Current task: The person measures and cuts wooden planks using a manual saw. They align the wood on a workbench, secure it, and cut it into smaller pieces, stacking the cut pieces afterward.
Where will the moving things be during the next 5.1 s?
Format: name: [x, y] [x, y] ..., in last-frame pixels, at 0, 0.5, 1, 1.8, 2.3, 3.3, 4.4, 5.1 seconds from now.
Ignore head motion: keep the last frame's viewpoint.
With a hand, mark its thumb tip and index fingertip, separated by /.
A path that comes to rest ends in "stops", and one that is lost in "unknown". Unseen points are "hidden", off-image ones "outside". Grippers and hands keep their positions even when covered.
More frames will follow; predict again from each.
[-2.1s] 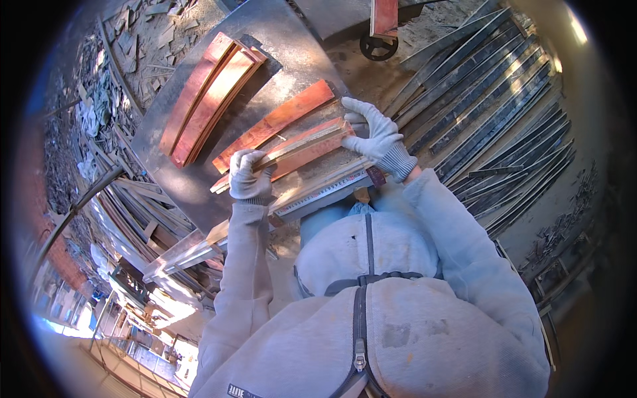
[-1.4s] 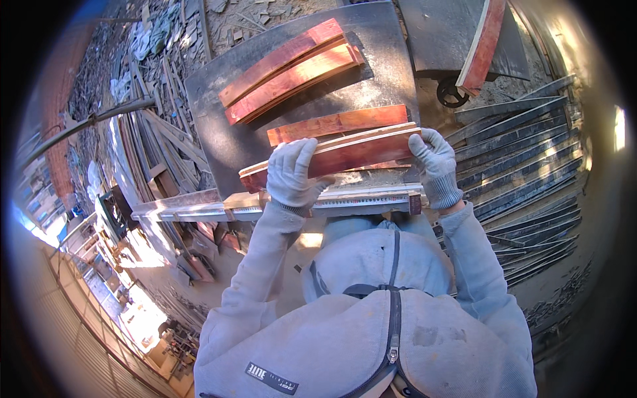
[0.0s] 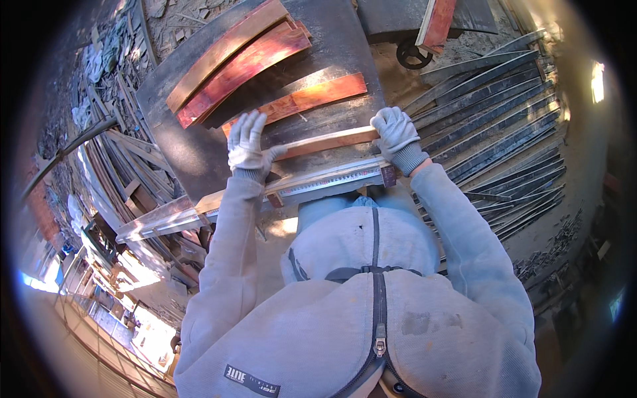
short reddish-brown plank: [317, 142] [330, 148] [304, 154] [278, 167] [272, 170] [289, 137] [217, 84] [209, 76]
left hand: [285, 151]/[264, 114] [265, 170]/[258, 163] [211, 160]/[228, 170] [194, 161]/[209, 168] [175, 150]/[201, 163] [203, 189]/[199, 164] [232, 78]/[242, 75] [263, 143]/[248, 132]
right hand: [375, 138]/[374, 125] [385, 142]/[390, 128] [400, 119]/[393, 123] [359, 165]/[369, 157] [356, 195]/[369, 165] [379, 127]/[391, 104] [239, 49]/[245, 43] [366, 96]/[376, 67]

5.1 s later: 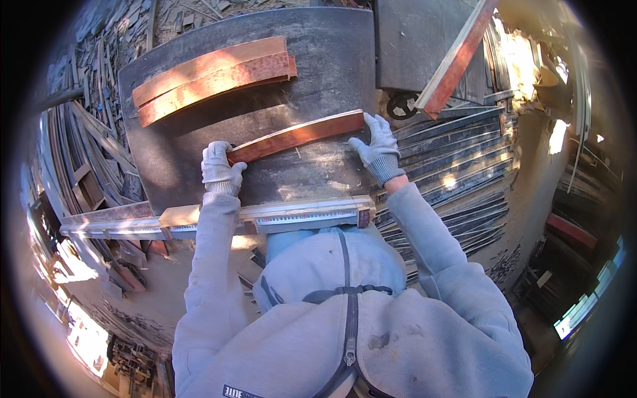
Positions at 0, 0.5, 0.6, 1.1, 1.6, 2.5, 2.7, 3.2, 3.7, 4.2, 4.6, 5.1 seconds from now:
orange-red plank: [296, 135] [337, 159] [342, 163] [361, 185] [357, 186] [369, 181] [373, 184] [371, 185] [360, 175] [342, 174] [334, 181] [337, 177]
bundle of long red planks: [458, 55] [458, 55] [458, 55] [458, 55] [458, 55] [490, 114] [490, 123] [472, 149] stops
sliding saw table with ruler fence: [259, 114] [259, 114] [259, 114] [259, 114] [259, 114] [259, 114] [259, 114] [263, 104] [262, 98] [266, 107] [263, 112] [260, 123]
red wood offcut: hidden hidden hidden hidden hidden hidden hidden hidden hidden [397, 154] [500, 160] hidden
left hand: [241, 164]/[230, 150] [258, 168]/[262, 162] [266, 172]/[272, 165] [331, 226]/[316, 178] [328, 222]/[317, 178] [331, 210]/[322, 172] [334, 210]/[325, 176] [335, 208]/[331, 186] [328, 202]/[319, 166] [325, 197]/[317, 163] [329, 197]/[319, 165] [325, 200]/[328, 173]
right hand: [354, 140]/[370, 114] [397, 161]/[399, 150] [404, 163]/[404, 152] [415, 173]/[413, 174] [413, 180]/[411, 176] [453, 137]/[475, 130] [454, 162]/[476, 150] [413, 178]/[417, 169] [405, 172]/[409, 156] [405, 166]/[413, 156] [464, 186]/[475, 168] [372, 167]/[370, 159]

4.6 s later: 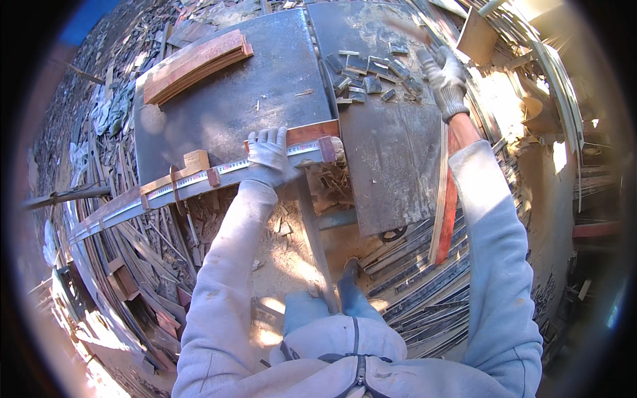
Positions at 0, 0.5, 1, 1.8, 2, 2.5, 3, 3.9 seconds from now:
orange-red plank: [297, 135] [304, 142] [337, 138] [315, 138] [315, 135] [307, 128] [329, 136] hidden
bundle of long red planks: [448, 174] [448, 174] [448, 174] [448, 174] [448, 174] [448, 174] [448, 174] [473, 89]
sliding saw table with ruler fence: [236, 95] [230, 90] [240, 91] [236, 101] [236, 99] [234, 89] [239, 90] [271, 165]
small red wood offcut: hidden hidden hidden hidden hidden [353, 128] outside outside
left hand: [303, 168]/[282, 127] [300, 174]/[290, 130] [310, 170]/[272, 114] [304, 171]/[291, 130] [304, 169]/[291, 128] [306, 162]/[291, 121] [304, 138]/[303, 135] [368, 294]/[347, 261]
right hand: [399, 64]/[413, 64] [340, 133]/[337, 129] [378, 129]/[373, 129] [356, 142]/[350, 121] [355, 138]/[350, 118] [360, 142]/[366, 127] [377, 132]/[389, 113] [483, 184]/[509, 173]

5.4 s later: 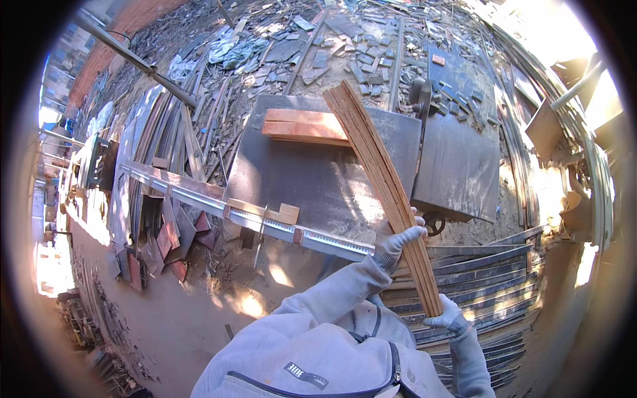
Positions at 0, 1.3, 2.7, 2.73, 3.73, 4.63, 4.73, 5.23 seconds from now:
bundle of long red planks: [388, 189] [358, 216] [354, 229] [355, 229] [339, 216] [329, 211] stops
left hand: [419, 230]/[412, 213] [327, 187]/[335, 190] [305, 188]/[318, 186] [306, 188]/[319, 186] [314, 196]/[319, 201] [324, 214]/[337, 193] stops
right hand: [423, 322]/[430, 299] [433, 265]/[467, 237] [443, 275]/[453, 250] [444, 275]/[454, 250] [424, 238]/[426, 229] [413, 235]/[416, 224] [419, 235]/[426, 225] [404, 234]/[405, 225]

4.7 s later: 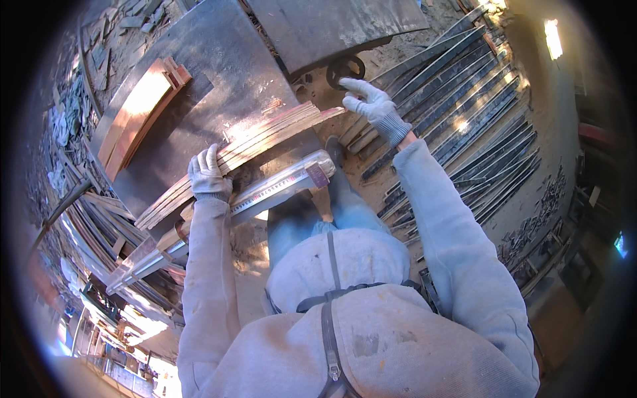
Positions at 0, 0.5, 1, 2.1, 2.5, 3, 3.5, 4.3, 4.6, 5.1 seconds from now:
bundle of long red planks: [235, 154] [230, 158] [231, 160] [225, 145] [225, 143] [222, 141] [224, 142] [219, 148] [218, 150] [231, 151]
sliding saw table with ruler fence: [201, 116] [201, 116] [193, 111] [192, 89] [192, 88] [190, 88] [192, 90] [198, 107] stops
left hand: [228, 170]/[216, 144] [227, 173]/[216, 146] [216, 176]/[214, 156] [235, 152]/[211, 136] [233, 149]/[210, 138] [230, 146]/[209, 136] [232, 148]/[210, 137] [232, 164]/[206, 135] [234, 166]/[208, 136] [226, 168]/[215, 145]
right hand: [343, 104]/[343, 84] [323, 118]/[315, 106] [254, 146]/[251, 129] [265, 126]/[261, 112] [264, 124]/[260, 109] [264, 125]/[257, 108] [263, 126]/[258, 110] [304, 99]/[322, 87] [304, 103]/[317, 88] [278, 140]/[277, 103]

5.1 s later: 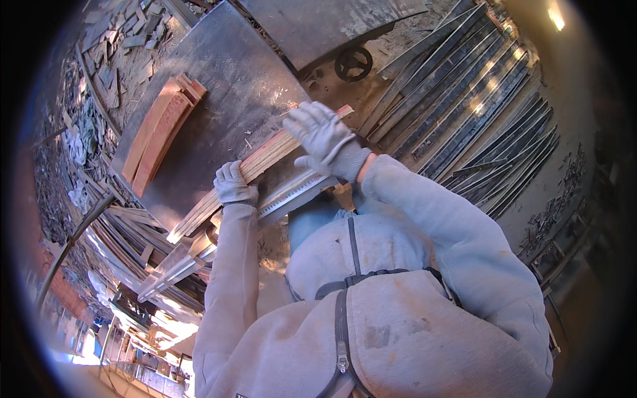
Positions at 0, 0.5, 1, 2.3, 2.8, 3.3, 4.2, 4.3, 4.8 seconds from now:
bundle of long red planks: [256, 165] [255, 160] [247, 155] [245, 142] [242, 156] [244, 202] [353, 133] [348, 138] [341, 153]
sliding saw table with ruler fence: [219, 124] [218, 117] [210, 111] [211, 103] [212, 112] [221, 135] stops
left hand: [253, 181]/[240, 160] [251, 176]/[241, 155] [249, 165]/[236, 148] [246, 150]/[228, 140] [257, 161]/[241, 142] [266, 216]/[279, 187] [357, 165]/[330, 136] [346, 167]/[317, 138] [313, 184]/[289, 167]
right hand: [299, 154]/[294, 119] [278, 148]/[274, 138] [275, 138]/[270, 126] [276, 135]/[266, 119] [284, 137]/[275, 123] [333, 209]/[341, 162] [430, 98]/[421, 85] [420, 104]/[412, 91] [410, 113]/[397, 103]

